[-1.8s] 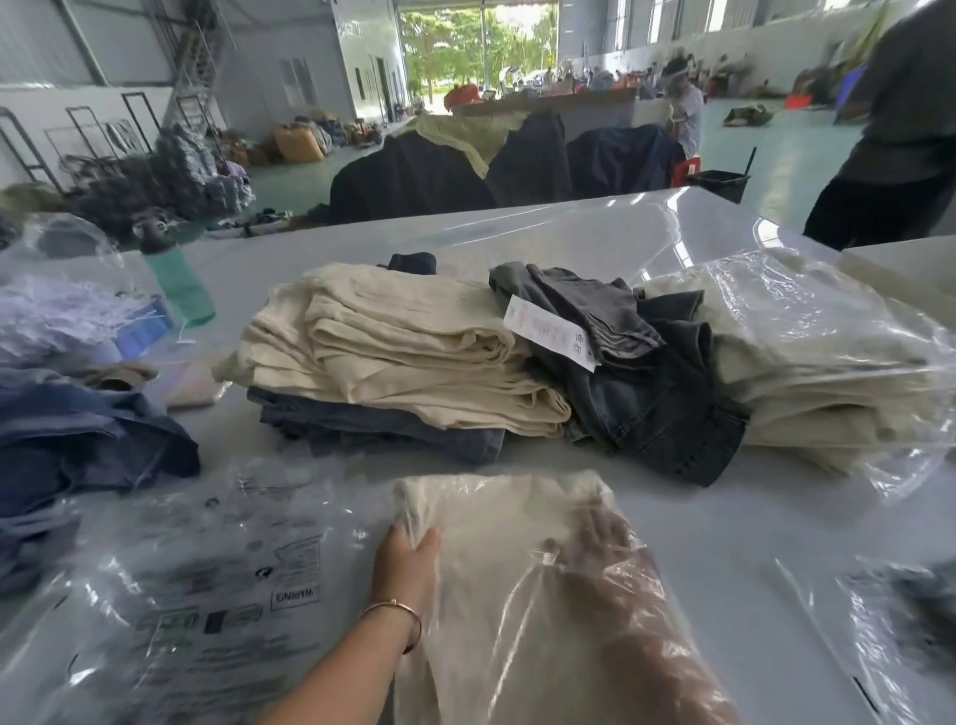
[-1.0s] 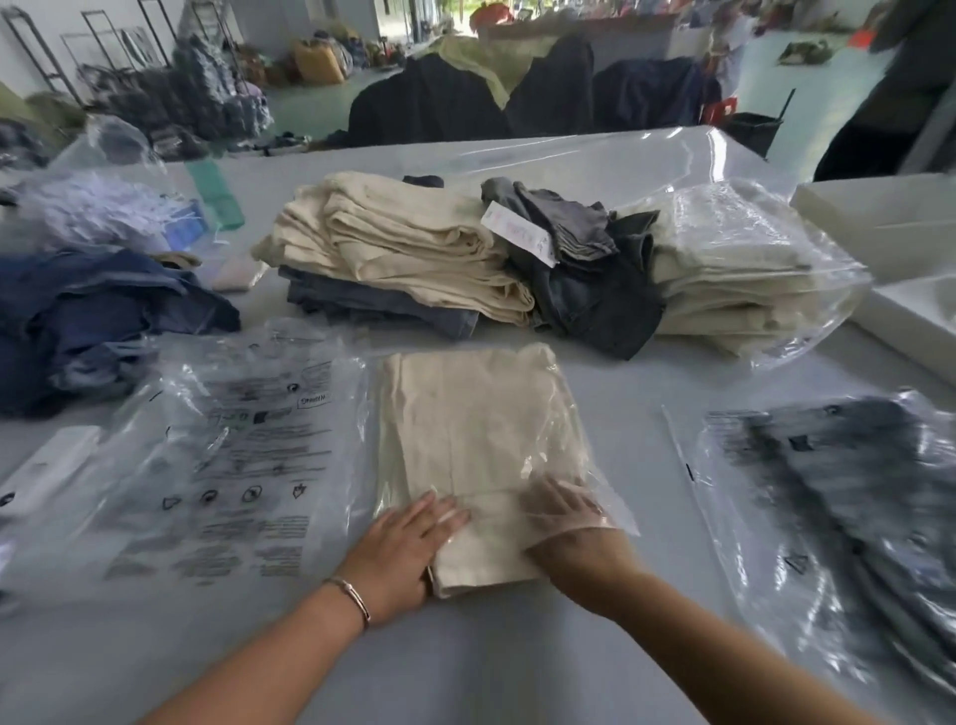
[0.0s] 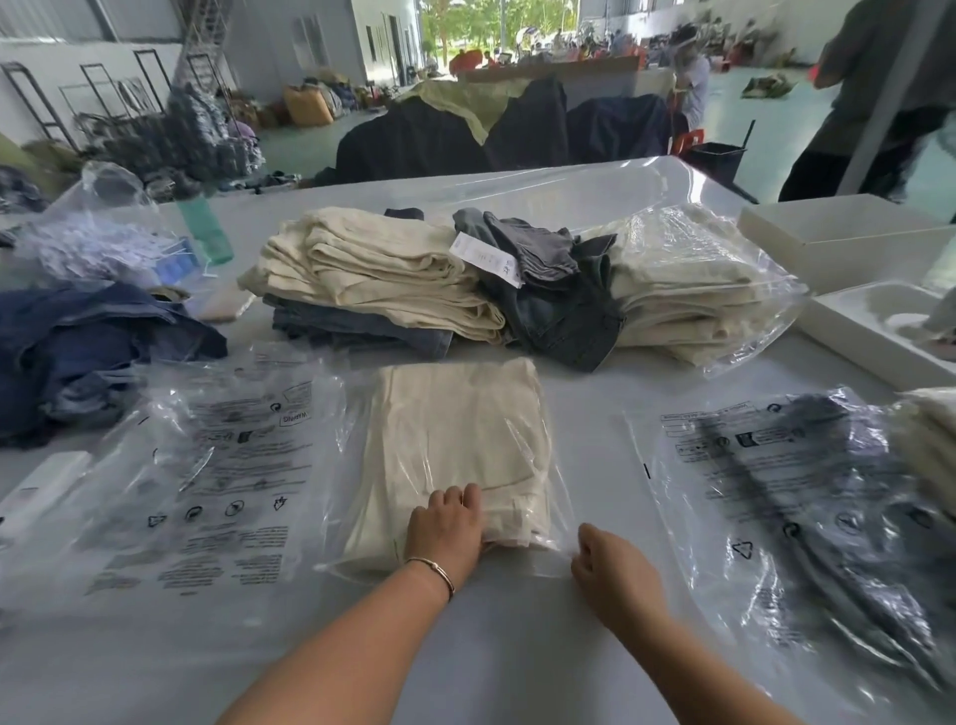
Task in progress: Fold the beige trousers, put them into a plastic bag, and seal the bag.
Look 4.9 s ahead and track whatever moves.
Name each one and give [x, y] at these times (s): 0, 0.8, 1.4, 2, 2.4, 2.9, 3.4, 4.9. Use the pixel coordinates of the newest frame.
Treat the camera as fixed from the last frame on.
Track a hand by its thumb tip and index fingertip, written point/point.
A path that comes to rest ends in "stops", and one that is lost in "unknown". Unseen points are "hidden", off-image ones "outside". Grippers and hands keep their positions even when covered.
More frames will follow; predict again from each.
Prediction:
beige trousers: [456, 456] [461, 449] [453, 446] [449, 451] [462, 453] [464, 460] [464, 460] [469, 470]
clear plastic bag: [456, 466] [470, 458] [482, 461] [495, 457] [500, 449] [507, 455] [514, 461] [477, 477]
left hand: [461, 515]/[464, 491] [410, 546]/[406, 518] [358, 581]/[384, 556] [324, 549]/[334, 547] [367, 521]/[360, 510] [342, 573]/[344, 591] [339, 583]/[340, 603] [381, 506]/[356, 530]
right hand: [586, 558]/[594, 561] [536, 588]/[503, 533] [553, 554]/[508, 532] [579, 563]/[577, 559] [603, 550]/[604, 531] [367, 607]/[369, 633] [332, 597]/[326, 609] [552, 499]/[579, 524]

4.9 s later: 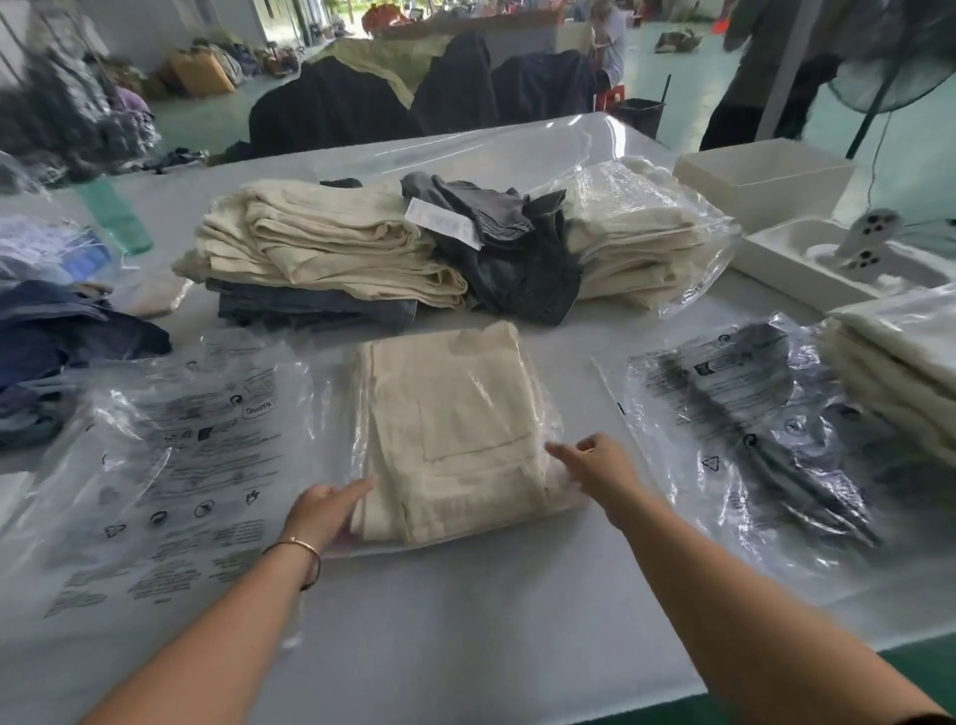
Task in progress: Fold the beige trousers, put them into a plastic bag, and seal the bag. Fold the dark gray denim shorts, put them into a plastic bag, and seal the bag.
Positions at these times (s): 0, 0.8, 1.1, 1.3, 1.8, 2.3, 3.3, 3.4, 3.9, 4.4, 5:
beige trousers: [453, 433] [677, 350] [716, 431] [739, 439] [692, 385] stops
clear plastic bag: [456, 442] [655, 357] [707, 441] [736, 447] [690, 385] stops
dark gray denim shorts: [485, 212] [485, 212] [485, 212] [485, 212] [485, 212] [485, 212] [481, 135] [468, 152] [403, 320] [388, 248] [404, 269]
left hand: [381, 474]/[356, 502] [749, 411]/[742, 404] [749, 491]/[745, 497] [739, 489]/[732, 497] [421, 458]/[425, 464] [441, 227]/[441, 230] [418, 58]/[420, 81] [444, 50]/[459, 73] [390, 166]/[393, 157] [181, 192]/[210, 178] [213, 280]/[249, 240]
right hand: [544, 443]/[571, 462] [899, 353]/[912, 318] [859, 444]/[846, 412] [828, 442]/[816, 431] [522, 451]/[504, 429] [482, 304]/[477, 292] [499, 116]/[456, 150] [480, 154]/[447, 205] [521, 312]/[504, 313] [570, 155]/[559, 138] [570, 195]/[557, 179]

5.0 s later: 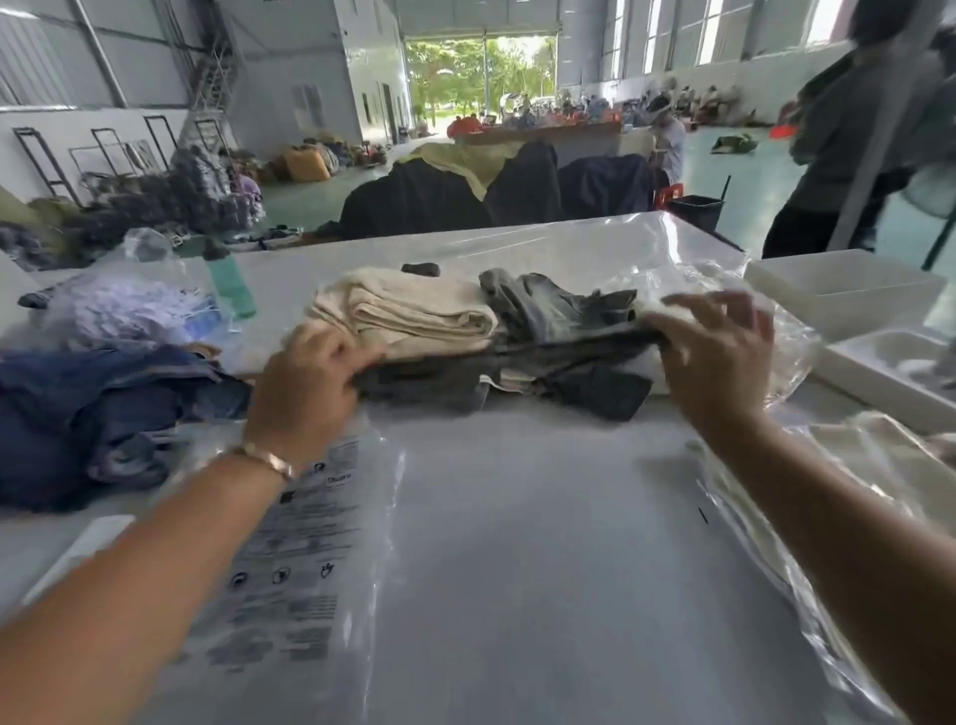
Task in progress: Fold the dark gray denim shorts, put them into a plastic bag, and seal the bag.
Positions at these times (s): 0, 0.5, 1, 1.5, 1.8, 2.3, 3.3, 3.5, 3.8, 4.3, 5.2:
dark gray denim shorts: [500, 371] [491, 524] [507, 524] [476, 564] [472, 558] [476, 543] [486, 567] [505, 572] [525, 576] [592, 561] [625, 529]
clear printed plastic bag: [276, 561] [276, 561] [276, 561] [276, 561] [276, 561] [276, 561] [264, 550] [265, 545] [266, 542] [364, 559] [381, 559]
left hand: [344, 375]/[378, 342] [402, 592]/[384, 581] [418, 614]/[389, 579] [441, 627]/[442, 625] [434, 604]/[440, 616] [462, 629]/[456, 587] outside/[348, 625] [305, 679]/[348, 615] [317, 612]/[307, 637] [488, 554]/[493, 584] [485, 612]/[481, 615]
right hand: [666, 320]/[653, 305] [651, 562]/[669, 564] [653, 536]/[649, 539] [509, 560]/[504, 556] [473, 670]/[470, 644] [521, 645]/[487, 568] [516, 608]/[534, 595] [546, 600]/[548, 587] [566, 595]/[573, 578] [633, 551]/[611, 497] [624, 524]/[619, 509]

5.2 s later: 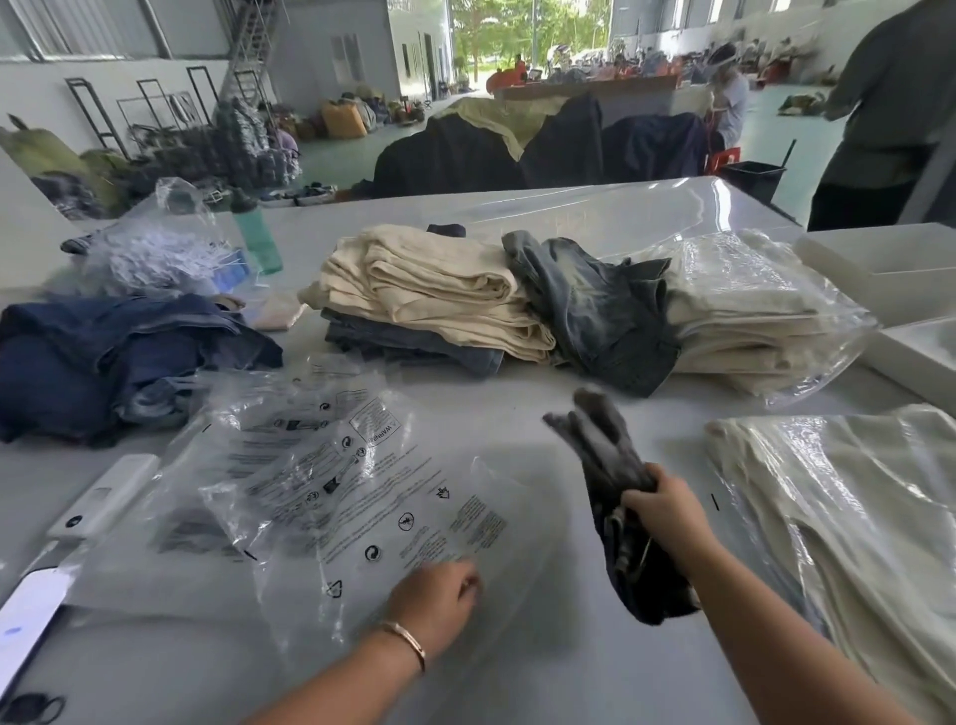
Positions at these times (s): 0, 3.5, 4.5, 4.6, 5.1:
dark gray denim shorts: [627, 508] [539, 518] stops
clear printed plastic bag: [381, 516] [522, 554] [564, 616] [565, 616] [578, 628]
left hand: [475, 577]/[472, 579] [403, 718]/[447, 653] outside outside outside
right hand: [625, 503]/[623, 487] [561, 610]/[603, 573] outside outside outside

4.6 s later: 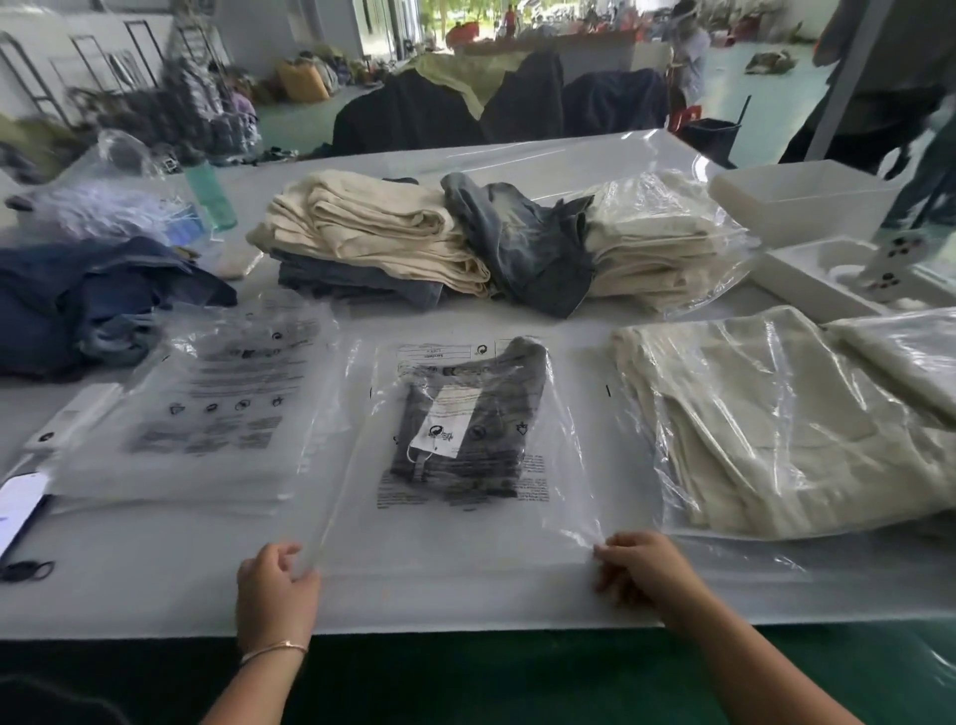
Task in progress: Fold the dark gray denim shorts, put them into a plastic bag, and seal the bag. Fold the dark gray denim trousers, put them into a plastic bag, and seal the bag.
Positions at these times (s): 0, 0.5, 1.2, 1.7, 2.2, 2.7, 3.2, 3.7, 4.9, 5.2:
dark gray denim shorts: [472, 423] [472, 423] [472, 423] [472, 423] [475, 429] [618, 279] [771, 375] [753, 326] stops
clear printed plastic bag: [463, 459] [460, 461] [471, 458] [470, 456] [464, 456] [592, 288] [747, 404] [753, 326] stops
dark gray denim trousers: [526, 245] [526, 245] [526, 245] [526, 245] [526, 245] [526, 245] [526, 245] [526, 245] [491, 162] [453, 61]
left hand: [312, 574]/[304, 557] [602, 573]/[595, 563] [387, 589]/[386, 581] [346, 553]/[336, 517] [432, 440]/[425, 460] [597, 312]/[599, 311] [627, 414]/[635, 420] [461, 336]/[463, 339] [479, 100]/[481, 105] outside
right hand: [594, 554]/[601, 568] [612, 564]/[595, 539] [618, 547]/[606, 533] [613, 530]/[612, 540] [501, 456]/[527, 467] [718, 309]/[742, 288] [767, 402]/[775, 380] [541, 360]/[533, 342] [487, 211]/[539, 154] [462, 130]/[493, 27]

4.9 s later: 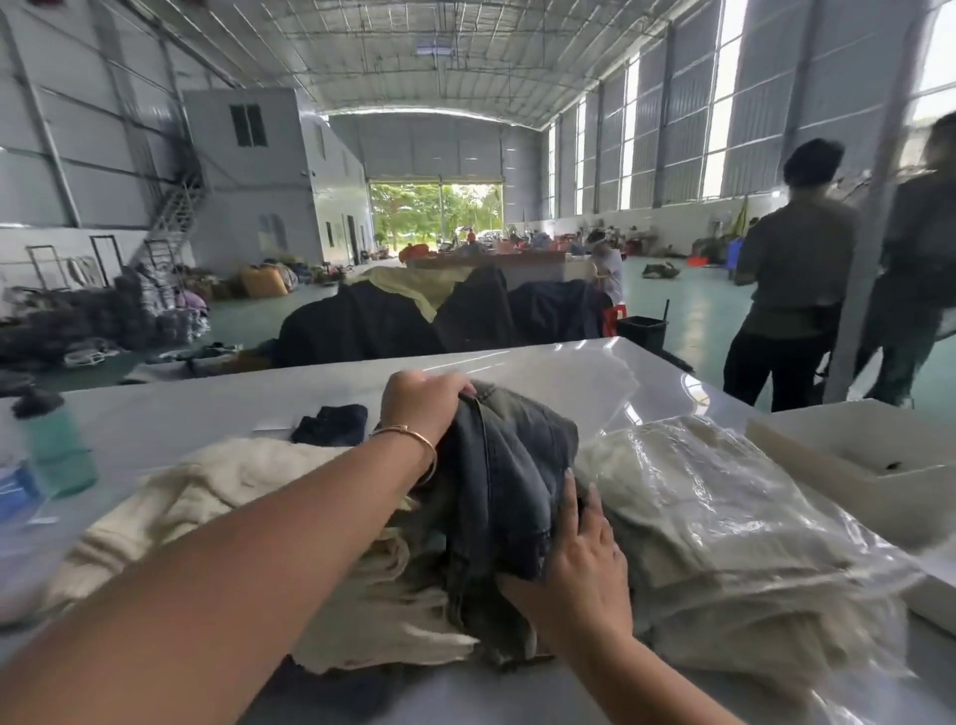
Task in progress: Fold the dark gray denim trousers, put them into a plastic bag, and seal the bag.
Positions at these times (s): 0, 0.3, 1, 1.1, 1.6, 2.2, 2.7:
dark gray denim trousers: [500, 493] [500, 539] hidden hidden outside hidden hidden
left hand: [470, 384]/[475, 396] [361, 259]/[369, 278] unknown
right hand: [493, 566]/[576, 463] [491, 614]/[580, 363] unknown

